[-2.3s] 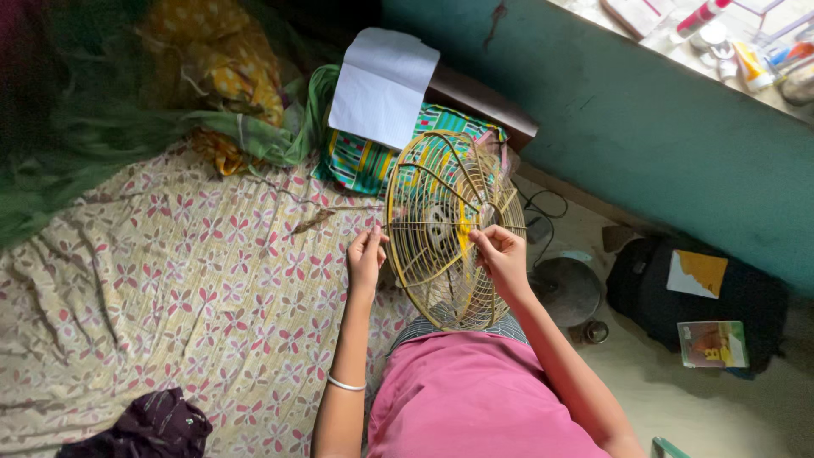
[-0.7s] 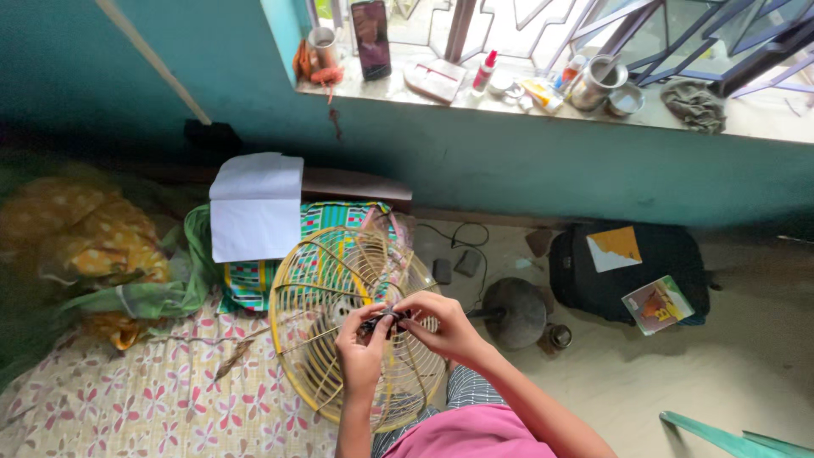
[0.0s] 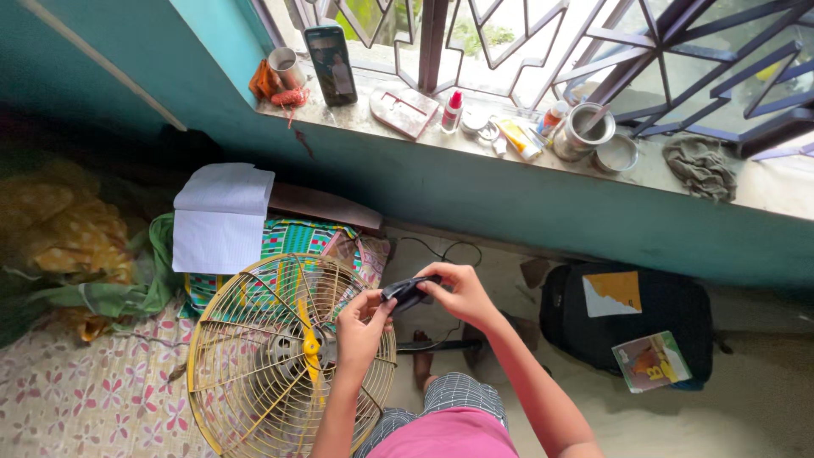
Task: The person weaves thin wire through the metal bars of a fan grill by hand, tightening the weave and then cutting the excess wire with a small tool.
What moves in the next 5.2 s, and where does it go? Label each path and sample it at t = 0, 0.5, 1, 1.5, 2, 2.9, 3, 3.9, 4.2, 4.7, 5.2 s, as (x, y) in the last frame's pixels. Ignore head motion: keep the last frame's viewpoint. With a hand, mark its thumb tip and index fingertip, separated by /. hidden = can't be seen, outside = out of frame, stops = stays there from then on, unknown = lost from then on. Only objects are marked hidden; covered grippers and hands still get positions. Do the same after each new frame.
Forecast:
small black cloth: (407, 294) (499, 150) (472, 123) (462, 146) (409, 319) (376, 348) (374, 348) (372, 350) (371, 350) (368, 353) (363, 357)
small spray bottle with pink cap: (452, 112) (452, 112) (462, 109) (448, 140) (375, 328) (334, 398) (333, 399) (330, 391) (331, 388) (328, 387) (315, 399)
left hand: (392, 302)/(389, 293) (406, 320)/(400, 299) (409, 320)/(404, 305) (421, 321)/(412, 298) (390, 334)/(370, 303) (351, 387)/(348, 351) (348, 387)/(348, 351) (340, 381)/(343, 350) (342, 382)/(341, 350) (339, 380)/(339, 350) (326, 391)/(319, 359)
right hand: (421, 286)/(416, 281) (480, 142)/(489, 142) (452, 124)/(469, 98) (444, 144)/(454, 125) (386, 342)/(381, 306) (387, 357)/(377, 331) (385, 360)/(372, 330) unknown

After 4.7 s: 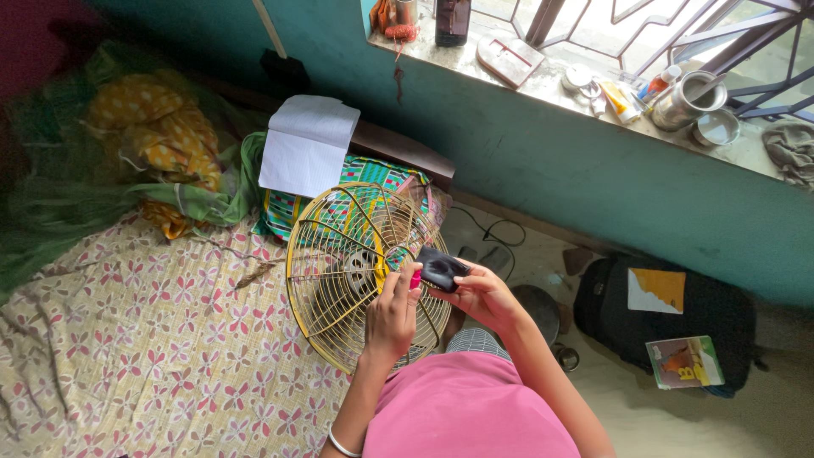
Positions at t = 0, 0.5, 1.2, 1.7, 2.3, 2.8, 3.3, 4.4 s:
small black cloth: (440, 270) (434, 274) (306, 296) (304, 290) (305, 287) (305, 288) (307, 297) (302, 291)
small spray bottle with pink cap: (415, 280) (403, 287) (272, 314) (286, 319) (313, 316) (320, 318) (286, 320) (286, 320)
left hand: (415, 286)/(417, 260) (403, 293)/(399, 264) (286, 311)/(270, 300) (297, 316)/(285, 305) (316, 319)/(318, 308) (323, 322)/(322, 303) (292, 268)/(292, 247) (291, 267)/(308, 243)
right hand: (457, 278)/(436, 256) (452, 283)/(431, 261) (313, 344)/(306, 309) (293, 345)/(305, 296) (283, 339)/(305, 294) (289, 346)/(305, 300) (289, 356)/(306, 307) (286, 348)/(300, 302)

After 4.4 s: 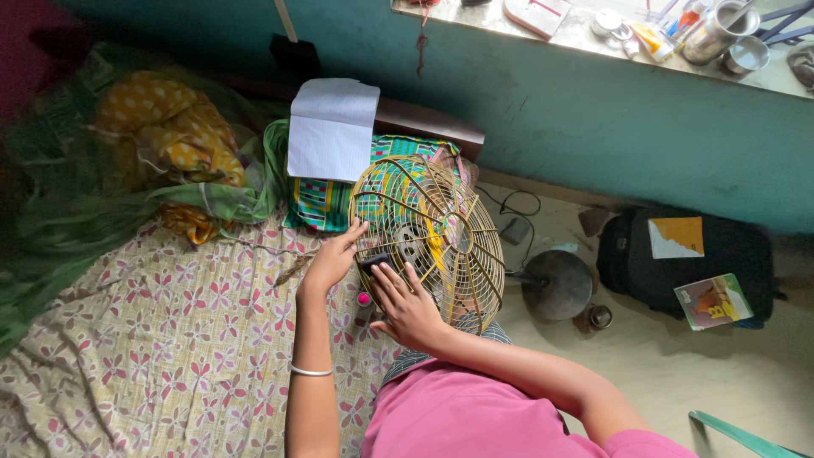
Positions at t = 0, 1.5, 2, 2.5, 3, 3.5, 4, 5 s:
right hand: (370, 325)/(375, 277) (360, 313)/(362, 263) (390, 309)/(376, 286) (377, 279)/(367, 269) (384, 292)/(373, 282) (384, 296)/(379, 288) (377, 278)/(375, 272) (371, 280)/(369, 268)

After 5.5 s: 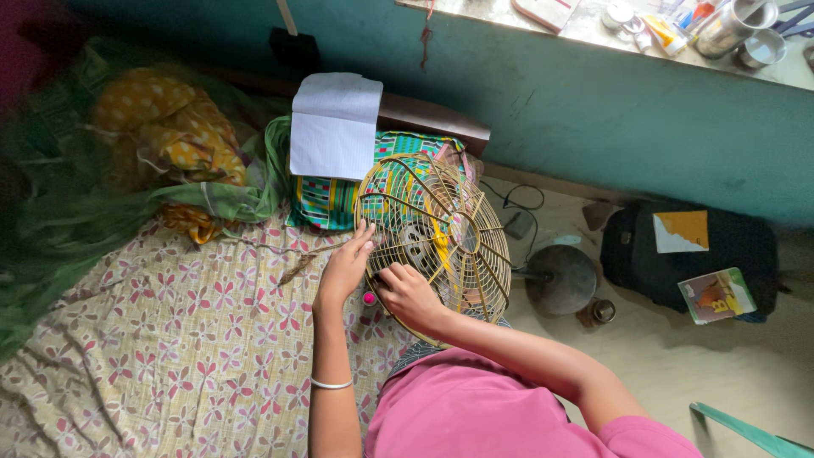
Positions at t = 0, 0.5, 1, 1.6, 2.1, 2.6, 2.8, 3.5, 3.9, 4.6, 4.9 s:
small black cloth: (383, 277) (377, 265) (381, 279) (391, 295) (377, 263) (396, 297) (385, 280) (390, 292) (397, 269) (398, 270) (409, 292)
right hand: (388, 297)/(388, 292) (377, 288)/(369, 274) (390, 299)/(379, 289) (400, 312)/(393, 299) (384, 280)/(379, 267) (405, 315)/(404, 309) (394, 297)/(391, 288) (395, 306)/(397, 304) (410, 281)/(395, 268) (409, 283)/(393, 269) (421, 297)/(407, 290)

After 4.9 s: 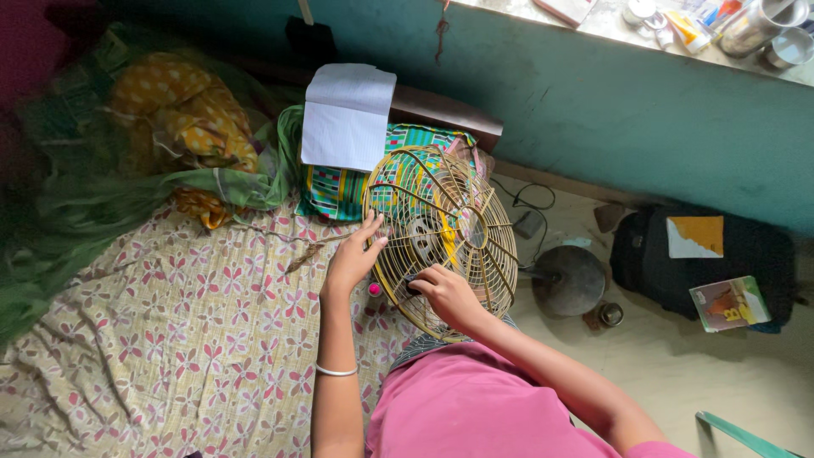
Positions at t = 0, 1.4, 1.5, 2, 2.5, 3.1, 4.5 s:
small black cloth: (415, 285) (393, 248) (395, 249) (416, 264) (414, 254) (418, 267) (415, 260)
right hand: (426, 291)/(412, 283) (399, 252)/(391, 244) (405, 263)/(394, 250) (426, 267)/(410, 261) (421, 261)/(410, 250) (431, 274)/(415, 264) (426, 268)/(411, 259)

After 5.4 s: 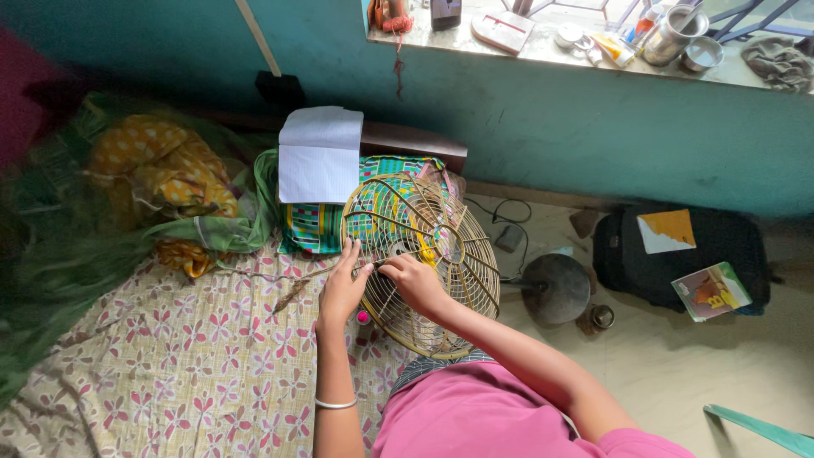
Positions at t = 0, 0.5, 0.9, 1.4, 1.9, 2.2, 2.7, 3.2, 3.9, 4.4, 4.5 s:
small black cloth: (383, 267) (400, 296) (381, 268) (399, 298) (385, 281) (384, 278) (406, 284) (406, 285) (416, 265) (427, 260) (426, 263)
right hand: (397, 277)/(382, 268) (416, 302)/(402, 297) (397, 279)/(382, 272) (414, 302)/(398, 298) (397, 288)/(383, 281) (397, 287)/(381, 278) (417, 289)/(402, 285) (414, 289)/(401, 287) (424, 268)/(415, 266) (435, 260)/(426, 259) (434, 264)/(423, 264)

